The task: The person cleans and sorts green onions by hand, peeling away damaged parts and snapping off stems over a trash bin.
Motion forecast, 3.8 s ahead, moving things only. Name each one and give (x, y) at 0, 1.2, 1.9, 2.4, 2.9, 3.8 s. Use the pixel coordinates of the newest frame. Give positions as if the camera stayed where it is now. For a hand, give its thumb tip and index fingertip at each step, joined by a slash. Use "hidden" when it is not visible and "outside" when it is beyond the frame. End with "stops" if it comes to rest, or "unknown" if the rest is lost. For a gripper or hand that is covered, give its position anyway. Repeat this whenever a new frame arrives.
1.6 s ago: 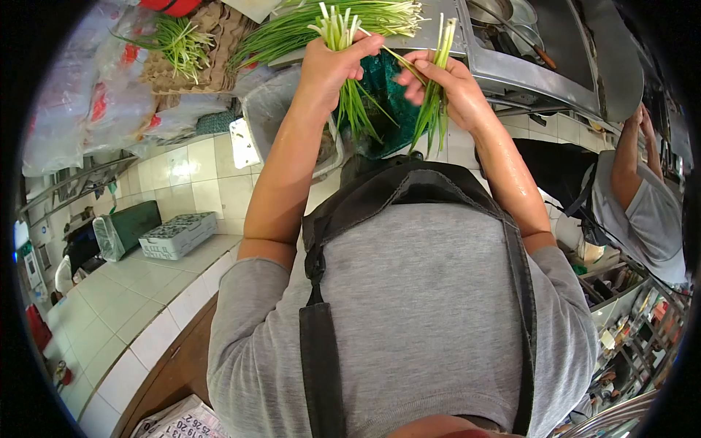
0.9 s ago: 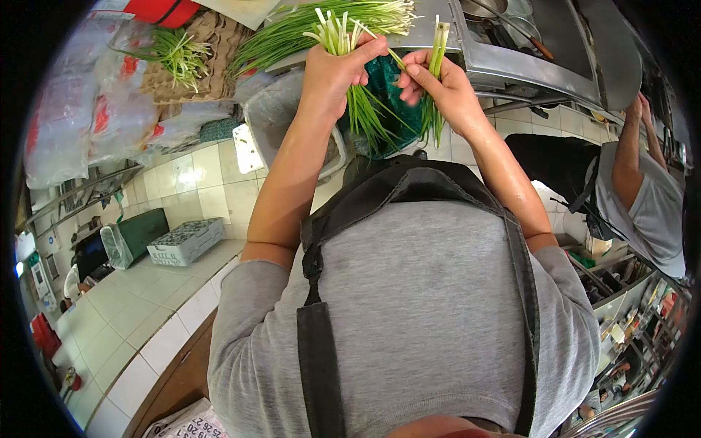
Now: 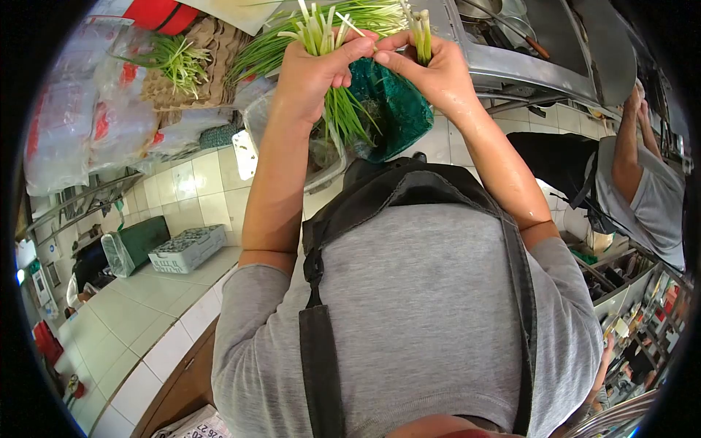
large bunch of green onions: (326, 68) (317, 77) (298, 85) (303, 81) (343, 91) (292, 92)
small bunch of green onions: (423, 53) (415, 44) (422, 58) (419, 67) (407, 79) (437, 96)
left hand: (366, 42)/(367, 38) (364, 62)/(357, 51) (316, 50)/(326, 49) (321, 46)/(331, 45) (377, 67)/(372, 64) (286, 40)/(296, 40)
right hand: (381, 59)/(383, 52) (371, 47)/(372, 49) (386, 59)/(377, 52) (390, 76)/(384, 70) (381, 92)/(368, 74) (407, 87)/(399, 97)

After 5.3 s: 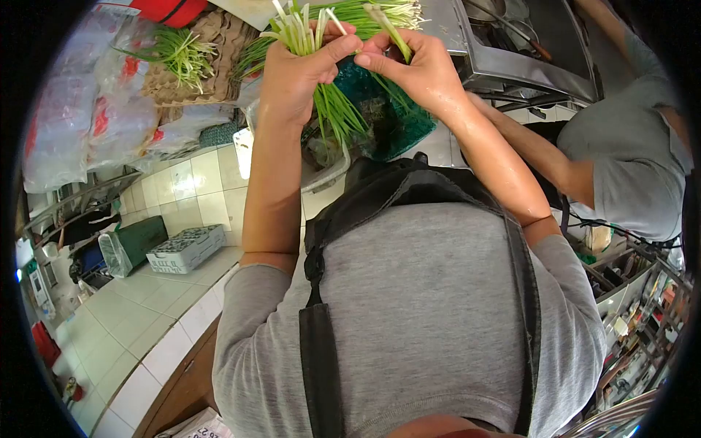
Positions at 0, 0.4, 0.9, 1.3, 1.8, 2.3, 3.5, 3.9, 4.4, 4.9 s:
large bunch of green onions: (315, 74) (315, 86) (310, 96) (296, 98) (292, 76) (330, 69) (334, 80) (325, 84) (310, 88) (330, 87)
small bunch of green onions: (404, 50) (402, 56) (429, 45) (457, 38) (402, 72) (378, 66) (407, 61) (434, 44) (445, 35) (425, 42)
left hand: (353, 40)/(348, 33) (362, 68)/(350, 49) (354, 86)/(348, 66) (331, 78)/(331, 67) (295, 36)/(312, 43) (364, 40)/(360, 41) (375, 63)/(371, 55) (367, 67)/(362, 60) (339, 68)/(341, 62) (367, 66)/(365, 62)
right hand: (360, 60)/(366, 54) (361, 59)/(361, 59) (398, 29)/(391, 32) (431, 5)/(430, 13) (394, 69)/(380, 51) (375, 53)/(365, 52) (392, 52)/(388, 55) (413, 34)/(406, 33) (421, 32)/(415, 24) (388, 39)/(391, 37)

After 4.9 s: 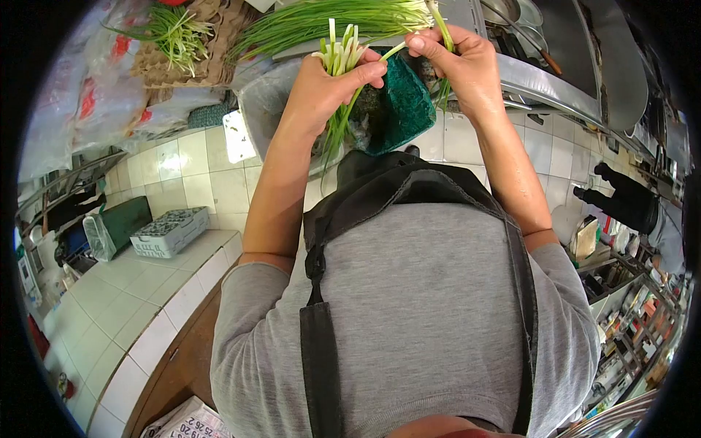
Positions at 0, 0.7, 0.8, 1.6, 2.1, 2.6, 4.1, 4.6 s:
large bunch of green onions: (338, 88) (326, 85) (321, 82) (312, 78) (308, 79) (370, 83) (370, 82) (357, 94)
small bunch of green onions: (449, 50) (472, 51) (454, 69) (458, 75) (455, 84) (429, 82) (405, 86) hidden
left hand: (383, 70)/(380, 63) (354, 53)/(362, 48) (343, 45)/(353, 41) (328, 37)/(338, 28) (308, 32)/(319, 30) (412, 56)/(402, 46) (416, 71)/(404, 64) (392, 84)/(384, 78)
right hand: (410, 42)/(412, 39) (447, 48)/(446, 34) (427, 71)/(426, 50) (427, 75)/(423, 65) (440, 83)/(432, 62) (434, 68)/(426, 54) (431, 64)/(423, 66) (502, 25)/(493, 28)

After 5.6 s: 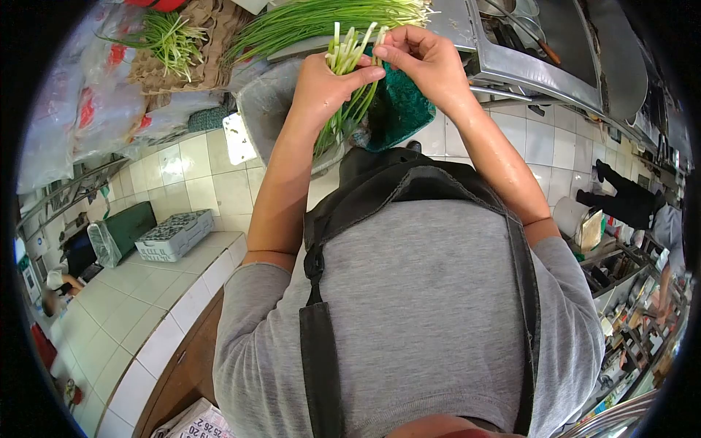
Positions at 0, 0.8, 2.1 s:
left hand: (380, 73)/(367, 67) (382, 66)/(375, 62) (341, 35)/(346, 27)
right hand: (380, 53)/(381, 45) (389, 44)/(389, 40) (424, 94)/(415, 78)

